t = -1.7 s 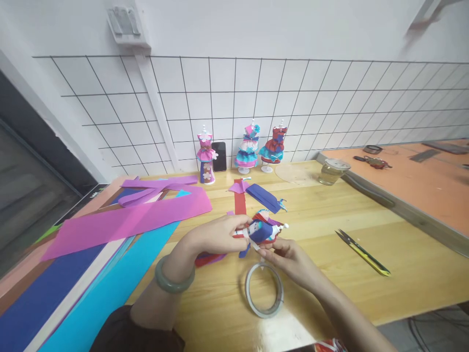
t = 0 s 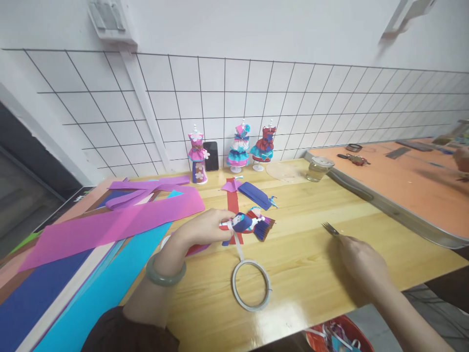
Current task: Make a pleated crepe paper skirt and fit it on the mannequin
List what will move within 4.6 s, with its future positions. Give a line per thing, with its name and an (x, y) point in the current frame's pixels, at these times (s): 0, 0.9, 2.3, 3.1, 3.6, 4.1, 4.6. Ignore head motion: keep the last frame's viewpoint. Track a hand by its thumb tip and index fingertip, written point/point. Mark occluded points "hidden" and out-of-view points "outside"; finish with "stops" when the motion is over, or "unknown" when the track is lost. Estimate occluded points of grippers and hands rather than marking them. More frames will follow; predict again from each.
mini mannequin with red-blue bodice and purple skirt: (227, 227) (236, 233) (236, 273) (235, 274) (235, 272) (232, 266) (231, 247)
left hand: (233, 234)/(240, 231) (244, 240)/(247, 226) (242, 273)/(246, 269) (241, 276)/(245, 271) (241, 276)/(243, 271) (245, 259)/(244, 259) (236, 241)/(237, 244)

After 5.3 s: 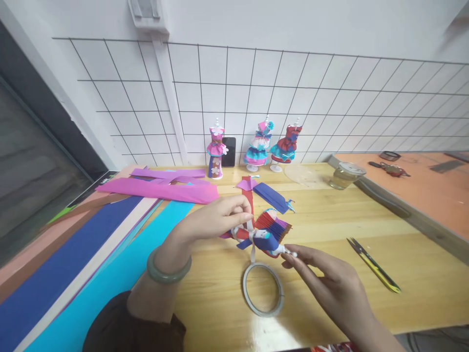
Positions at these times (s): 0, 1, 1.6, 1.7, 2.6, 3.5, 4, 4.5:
mini mannequin with red-blue bodice and purple skirt: (245, 235) (254, 221) (243, 214) (243, 213) (242, 208) (233, 203) stops
roll of white double-sided tape: (263, 288) (263, 288) (260, 272) (259, 270) (257, 262) (242, 268) (246, 261) (248, 264)
left hand: (254, 216)/(249, 221) (253, 244)/(252, 247) (249, 267)/(252, 269) (247, 243)/(247, 249) (245, 211)/(254, 208) (238, 209)/(247, 198) (237, 208)/(246, 199) (241, 208)/(247, 197)
right hand: (294, 260)/(285, 251) (290, 238)/(289, 242) (289, 230)/(289, 239) (288, 228)/(289, 237) (285, 212)/(276, 216) (245, 227)/(241, 231) (248, 230)/(244, 232) (254, 227)/(249, 231)

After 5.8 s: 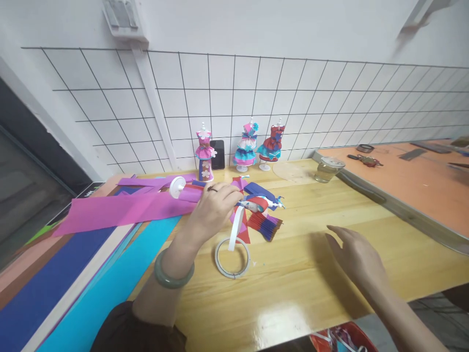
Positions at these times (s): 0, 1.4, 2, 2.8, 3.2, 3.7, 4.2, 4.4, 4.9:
yellow and black thread snips: hidden hidden (322, 248) (269, 224) (270, 223) (269, 223) (269, 224) (268, 225) (281, 229)
left hand: (237, 203)/(243, 200) (241, 205)/(248, 205) (241, 206)/(249, 205) (246, 209)/(251, 207) (247, 210)/(252, 207) (248, 211)/(253, 207) (247, 210)/(253, 207) (244, 209)/(252, 206) (237, 202)/(242, 195)
right hand: (325, 235)/(324, 229) (326, 239)/(323, 236) (325, 245)/(315, 243) (275, 224)/(275, 240) (274, 222)/(273, 240) (273, 222)/(272, 239) (273, 224)/(275, 238) (271, 227)/(269, 237) (282, 235)/(274, 226)

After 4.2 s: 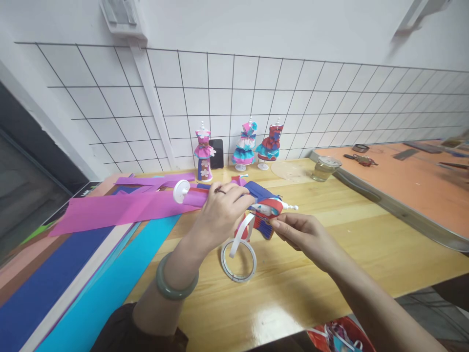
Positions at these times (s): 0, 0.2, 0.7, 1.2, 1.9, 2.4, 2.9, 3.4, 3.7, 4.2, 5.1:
mini mannequin with red-blue bodice and purple skirt: (232, 200) (231, 200) (232, 198) (240, 251) (239, 240) (236, 239) (225, 246) (201, 253) (185, 220) (200, 214) (205, 207)
yellow and black thread snips: (270, 222) (269, 223) (281, 227) (303, 251) (349, 247) (357, 252) stops
left hand: (248, 209)/(253, 205) (245, 207)/(252, 204) (237, 201)/(242, 194) (255, 234)/(259, 223) (250, 219)/(251, 211) (246, 219)/(237, 210) (240, 236)/(232, 229) (207, 226)/(196, 218) (185, 208)/(175, 198) (205, 211)/(185, 191) (213, 212)/(193, 187)
right hand: (273, 222)/(274, 236) (271, 225)/(269, 235) (281, 233)/(273, 224) (305, 253)/(298, 252) (346, 249)/(345, 244) (306, 229)/(306, 212) (243, 225)/(250, 189) (256, 231)/(249, 206) (262, 262)/(253, 255) (272, 267)/(264, 262) (300, 256)/(292, 249)

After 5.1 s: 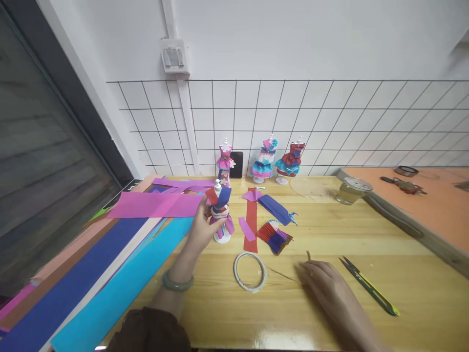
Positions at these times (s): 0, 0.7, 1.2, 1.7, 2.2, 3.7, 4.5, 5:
roll of white double-sided tape: (250, 272) (250, 272) (269, 266) (333, 236) stops
pleated multicolor crepe paper piece: (275, 237) (275, 237) (275, 237) (275, 237) (271, 232) (250, 257) (248, 246) (253, 247)
left hand: (226, 219)/(212, 195) (226, 226)/(209, 199) (214, 242)/(206, 231) (229, 255)/(229, 249) (242, 261)/(244, 258) (248, 265)/(253, 257) (239, 256)/(242, 259) (246, 264)/(252, 262)
right hand: (306, 276)/(299, 269) (275, 279)/(265, 273) (285, 281)/(278, 277) (340, 247)/(337, 241) (270, 241)/(275, 222) (264, 261)/(249, 239) (249, 264)/(244, 267) (254, 255)/(257, 272)

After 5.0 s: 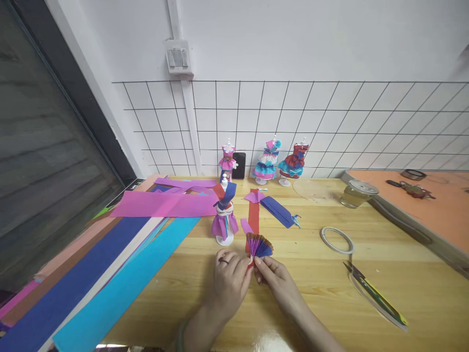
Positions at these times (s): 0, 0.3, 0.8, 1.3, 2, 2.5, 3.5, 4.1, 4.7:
pleated multicolor crepe paper piece: (256, 250) (256, 250) (251, 257) (248, 259) (247, 258) (247, 253) (244, 262) (248, 249) (240, 242)
left hand: (248, 266)/(254, 265) (248, 271)/(256, 261) (249, 259)/(252, 262) (248, 260)/(252, 262) (246, 258)/(252, 258) (246, 264)/(247, 252) (248, 280)/(242, 241) (246, 255)/(253, 250) (240, 249)/(244, 240)
right hand: (257, 258)/(259, 275) (258, 257)/(259, 273) (253, 262)/(254, 277) (249, 264)/(250, 276) (250, 258)/(253, 274) (251, 262)/(254, 279) (252, 265)/(249, 261) (251, 249)/(249, 256) (246, 255)/(239, 243)

